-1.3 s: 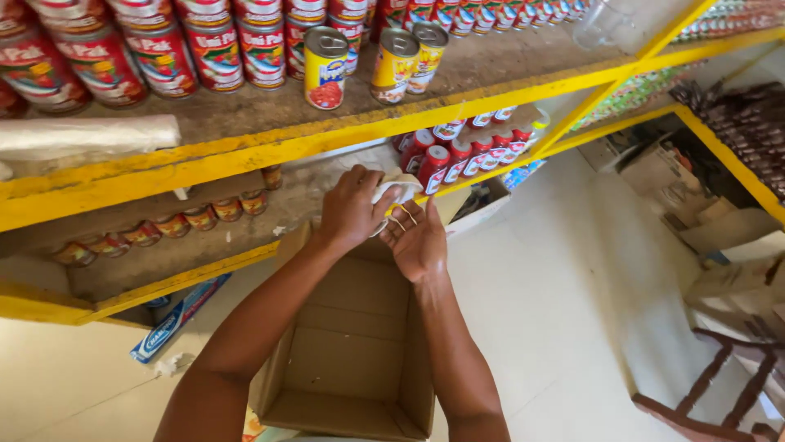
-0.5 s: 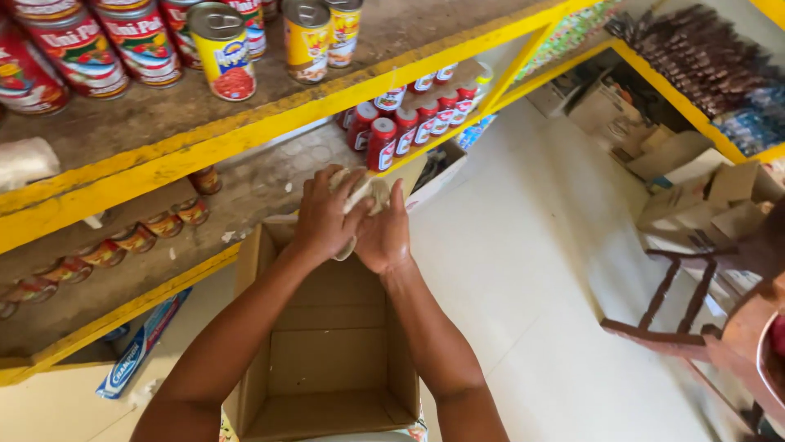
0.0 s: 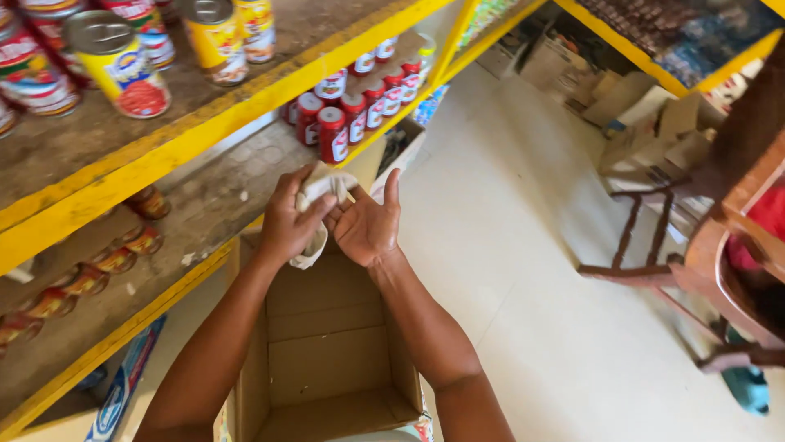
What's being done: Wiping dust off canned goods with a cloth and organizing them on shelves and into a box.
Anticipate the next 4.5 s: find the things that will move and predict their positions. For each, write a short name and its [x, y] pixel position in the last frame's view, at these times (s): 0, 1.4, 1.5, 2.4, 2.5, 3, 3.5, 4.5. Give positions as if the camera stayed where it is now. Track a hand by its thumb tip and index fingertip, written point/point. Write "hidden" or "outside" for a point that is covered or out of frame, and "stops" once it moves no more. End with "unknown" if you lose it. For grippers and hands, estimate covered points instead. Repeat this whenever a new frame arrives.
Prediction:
off-white cloth: [321, 199] [305, 180] [289, 172] [320, 205] [308, 196] [251, 162] [250, 233] [290, 194]
left hand: [336, 199]/[319, 167] [308, 173]/[299, 149] [292, 167]/[280, 151] [328, 211]/[321, 177] [312, 195]/[304, 173] [254, 168]/[233, 150] [284, 221]/[275, 203] [299, 197]/[287, 173]
right hand: [406, 170]/[342, 174] [378, 172]/[295, 174] [364, 170]/[287, 177] [333, 165]/[295, 178] [343, 164]/[294, 189] [362, 169]/[279, 178] [293, 192]/[284, 191] [335, 168]/[304, 175]

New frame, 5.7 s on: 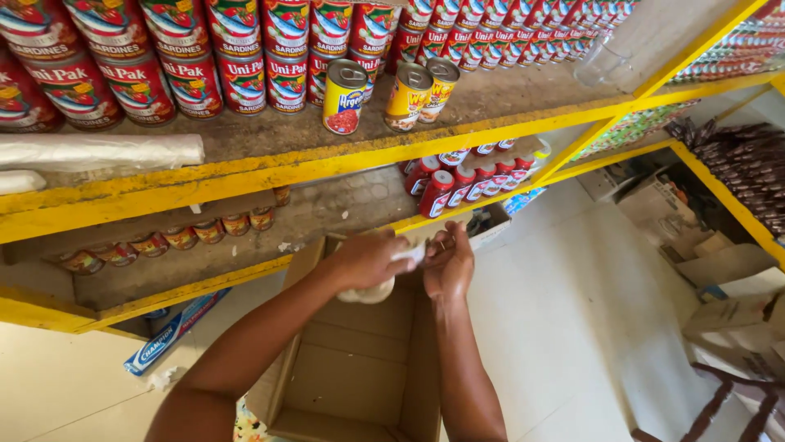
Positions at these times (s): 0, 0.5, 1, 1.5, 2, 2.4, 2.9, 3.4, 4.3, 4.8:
off-white cloth: [380, 276] [360, 326] [428, 307] [520, 371] [481, 344] [519, 218] [444, 21] stops
open brown cardboard box: [356, 350] [364, 342] [366, 344] [367, 327] [385, 228] [371, 222] outside stops
yellow Wow Ulam can: [408, 96] [408, 96] [408, 96] [408, 96] [408, 96] [408, 96] [408, 96] [321, 18] hidden hidden
yellow Wow Ulam can: [439, 90] [439, 90] [439, 90] [439, 90] [439, 90] [439, 90] [439, 90] [386, 33] outside hidden
left hand: [408, 266]/[404, 252] [390, 316]/[384, 301] [409, 303]/[420, 269] [308, 296]/[303, 287] [334, 207]/[323, 198] [311, 181]/[302, 180] [349, 130]/[346, 140] outside unknown
right hand: [466, 224]/[451, 225] [423, 257]/[431, 247] [427, 303]/[430, 288] [558, 346]/[532, 335] [492, 322]/[490, 305] [572, 172]/[551, 172] outside outside unknown

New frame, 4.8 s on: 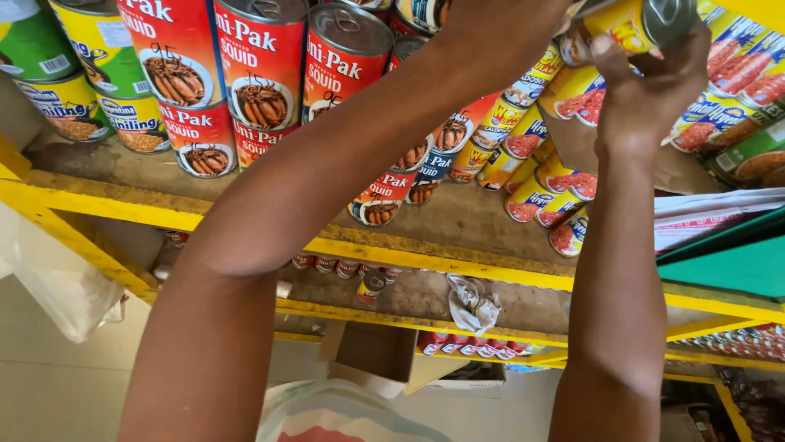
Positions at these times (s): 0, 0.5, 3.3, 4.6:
yellow Argentina meat can: [370, 286] [370, 286] [365, 287] [512, 173]
yellow Wow Ulam can: [632, 27] [585, 12] hidden hidden
left hand: [553, 21]/[559, 2] [541, 22]/[546, 8] [374, 297]/[360, 277] [517, 189]/[514, 155]
right hand: [602, 45]/[661, 4] [561, 22]/[603, 9] [488, 427]/[494, 437] [557, 230]/[613, 233]

